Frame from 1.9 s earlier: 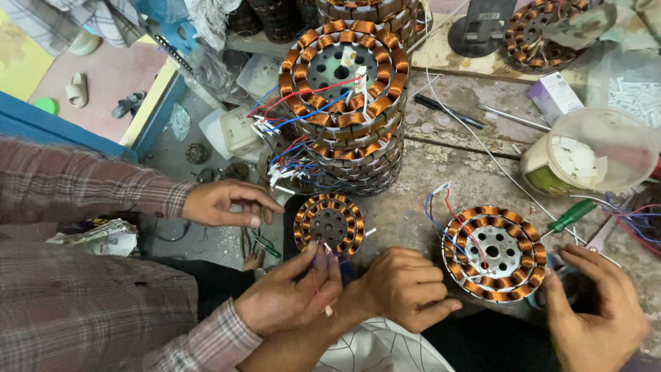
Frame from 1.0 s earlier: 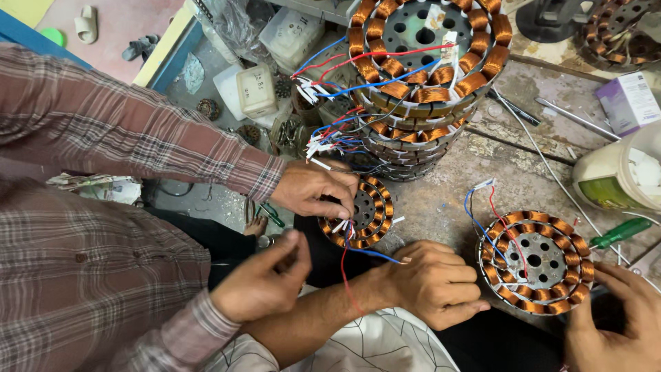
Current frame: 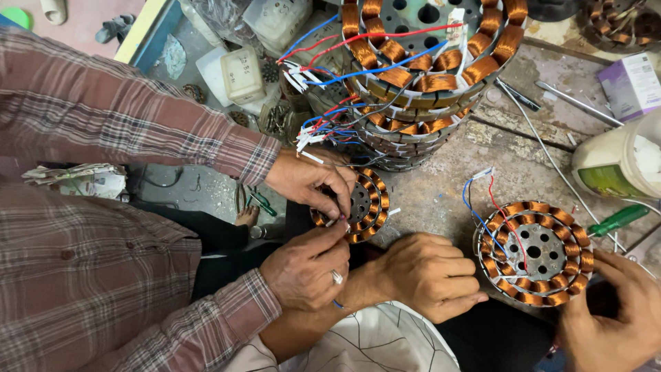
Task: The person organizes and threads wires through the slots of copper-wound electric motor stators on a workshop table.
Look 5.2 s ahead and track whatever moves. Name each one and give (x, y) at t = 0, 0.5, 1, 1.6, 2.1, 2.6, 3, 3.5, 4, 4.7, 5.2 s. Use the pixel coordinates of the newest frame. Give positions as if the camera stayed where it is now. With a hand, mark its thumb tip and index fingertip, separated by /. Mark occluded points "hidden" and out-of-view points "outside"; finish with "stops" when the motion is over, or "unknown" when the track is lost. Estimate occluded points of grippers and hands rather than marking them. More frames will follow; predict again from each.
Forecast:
left hand: (476, 302)/(445, 292) (479, 305)/(449, 293) (481, 305)/(450, 293) (482, 302)/(449, 291) (484, 300)/(452, 290) (484, 299)/(450, 290) (484, 301)/(451, 292) (485, 302)/(450, 292) (483, 302)/(450, 293) (482, 296)/(472, 282) (481, 299)/(496, 278)
right hand: (574, 284)/(589, 278) (570, 286)/(588, 278) (571, 285)/(588, 278) (573, 287)/(588, 277) (573, 287)/(589, 277) (574, 289)/(591, 278) (573, 288)/(590, 276) (570, 286)/(588, 277) (570, 286)/(587, 278) (558, 273)/(574, 260) (562, 278)/(578, 266)

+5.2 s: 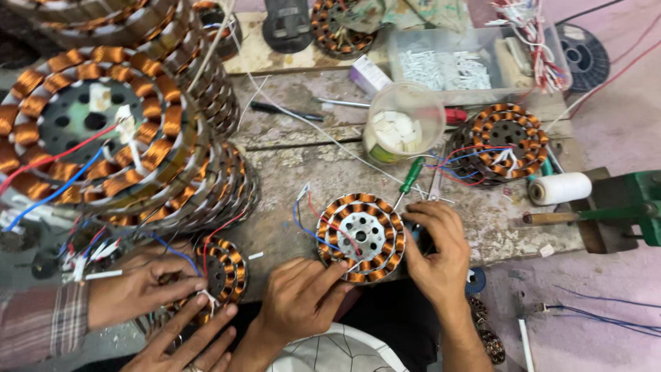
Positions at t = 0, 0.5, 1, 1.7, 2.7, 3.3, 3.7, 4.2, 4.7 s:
small copper-wound stator with lead wires: (508, 137) (508, 137) (511, 129) (370, 240) (368, 240) (386, 240) (387, 237) (379, 238) (375, 238)
left hand: (348, 285)/(345, 264) (351, 287)/(347, 268) (352, 282)/(331, 254) (343, 284)/(317, 277) (374, 228)/(356, 209) (388, 247)/(374, 182) (384, 234)/(375, 173) (384, 239)/(375, 174) (382, 234)/(379, 176)
right hand: (406, 229)/(409, 215) (479, 180)/(548, 134) (473, 149)/(560, 99) (343, 282)/(406, 195) (378, 262)/(388, 239) (389, 246)/(403, 239) (372, 287)/(385, 257) (375, 261)/(389, 250) (371, 257)/(388, 252)

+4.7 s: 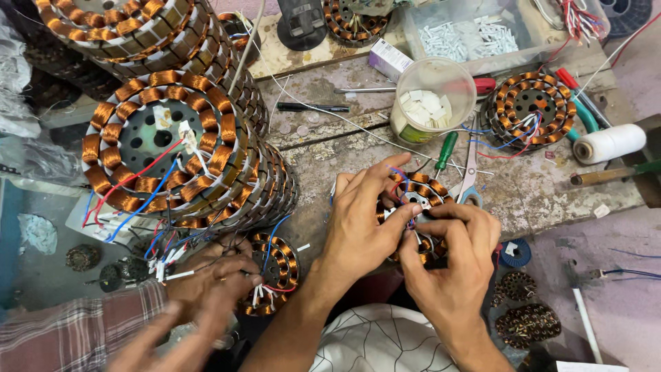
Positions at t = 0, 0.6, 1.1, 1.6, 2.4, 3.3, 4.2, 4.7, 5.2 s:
small copper-wound stator with lead wires: (412, 215) (415, 209) (415, 213) (414, 214) (420, 211) (416, 214) (532, 103) (539, 108) (536, 108)
left hand: (418, 211)/(409, 154) (408, 220)/(407, 154) (411, 222)/(404, 165) (406, 226)/(401, 168) (408, 231)/(420, 170) (389, 255)/(340, 197) (412, 292)/(406, 269) (398, 293)/(376, 262) (404, 271)/(379, 218)
right hand: (410, 234)/(426, 228) (410, 254)/(416, 226) (416, 256)/(425, 229) (417, 252)/(424, 244) (420, 245)/(430, 244) (396, 269)/(442, 164) (501, 138)/(559, 57) (502, 146)/(566, 62) (503, 142)/(559, 62)

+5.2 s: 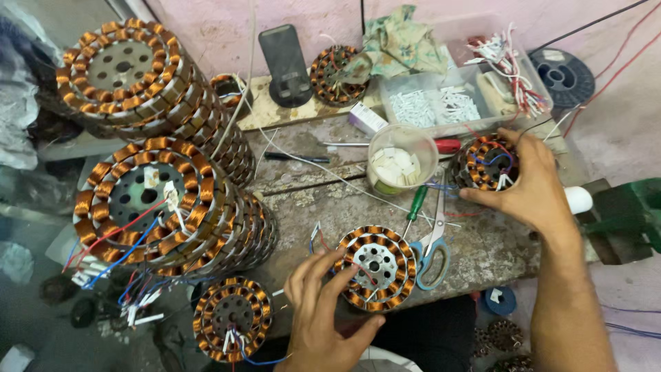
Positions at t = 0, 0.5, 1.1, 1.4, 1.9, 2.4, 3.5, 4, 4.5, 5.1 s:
small copper-wound stator with lead wires: (232, 318) (232, 318) (232, 318) (232, 318) (232, 318) (457, 327) (498, 159) (482, 149) (483, 148) (509, 165)
left hand: (377, 321)/(352, 268) (364, 321)/(337, 236) outside (252, 343)/(172, 317) (298, 327)/(257, 283) (423, 320)/(415, 272) unknown
right hand: (465, 194)/(505, 128) (371, 319)/(403, 234) (372, 340)/(374, 282) outside/(312, 334) outside/(332, 359) (448, 341)/(485, 281) (473, 200)/(525, 121) (461, 194)/(517, 118) (465, 198)/(510, 118) (512, 222)/(523, 213)

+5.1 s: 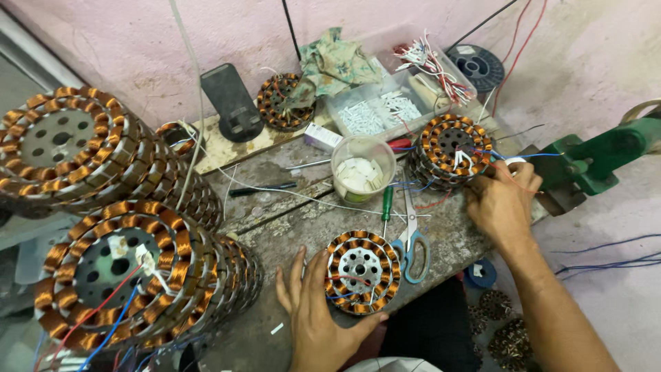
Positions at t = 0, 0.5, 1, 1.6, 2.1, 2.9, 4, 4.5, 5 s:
copper-wound stator with silver centre: (360, 271) (360, 271) (345, 276) (349, 289) (361, 292) (360, 281) (353, 281) (359, 280) (360, 278)
left hand: (383, 314)/(319, 254) (346, 338)/(285, 279) (283, 327)/(274, 288) (324, 327)/(313, 293) (337, 309)/(327, 289) (329, 301)/(311, 289) (301, 278)/(293, 270) (348, 302)/(355, 281) (350, 301)/(358, 283)
right hand: (467, 195)/(473, 185) (424, 257)/(423, 244) (379, 290)/(373, 274) (324, 317)/(327, 303) (328, 321)/(323, 296) (356, 319)/(348, 282) (368, 296)/(356, 278) (383, 299)/(376, 284) (378, 302)/(377, 289)

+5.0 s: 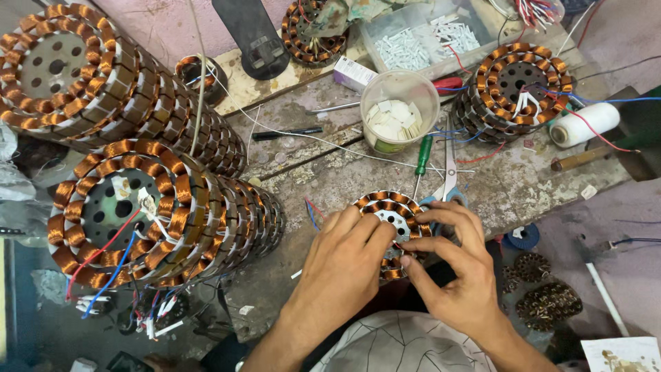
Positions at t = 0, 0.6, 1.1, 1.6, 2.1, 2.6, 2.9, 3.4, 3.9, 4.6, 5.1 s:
copper-wound stator with silver centre: (390, 234) (387, 234) (387, 235) (389, 236) (387, 234) (392, 236) (390, 234) (389, 237) (389, 229) (383, 224) (382, 222)
left hand: (377, 255)/(387, 238) (380, 261)/(388, 251) (385, 261)/(392, 251) (384, 265)/(392, 249) (391, 266)/(399, 253) (387, 263)/(394, 251) (384, 264)/(396, 251) (383, 265)/(393, 248) (381, 255)/(380, 244) (384, 260)/(387, 241) (385, 257)/(384, 241)
right hand: (408, 260)/(408, 247) (405, 258)/(407, 245) (406, 262)/(407, 248) (407, 259)/(408, 250) (405, 260)/(405, 248) (406, 262)/(406, 252) (408, 259)/(407, 236) (392, 289)/(399, 213) (417, 261)/(412, 246) (406, 248)/(405, 232) (406, 243)/(404, 231)

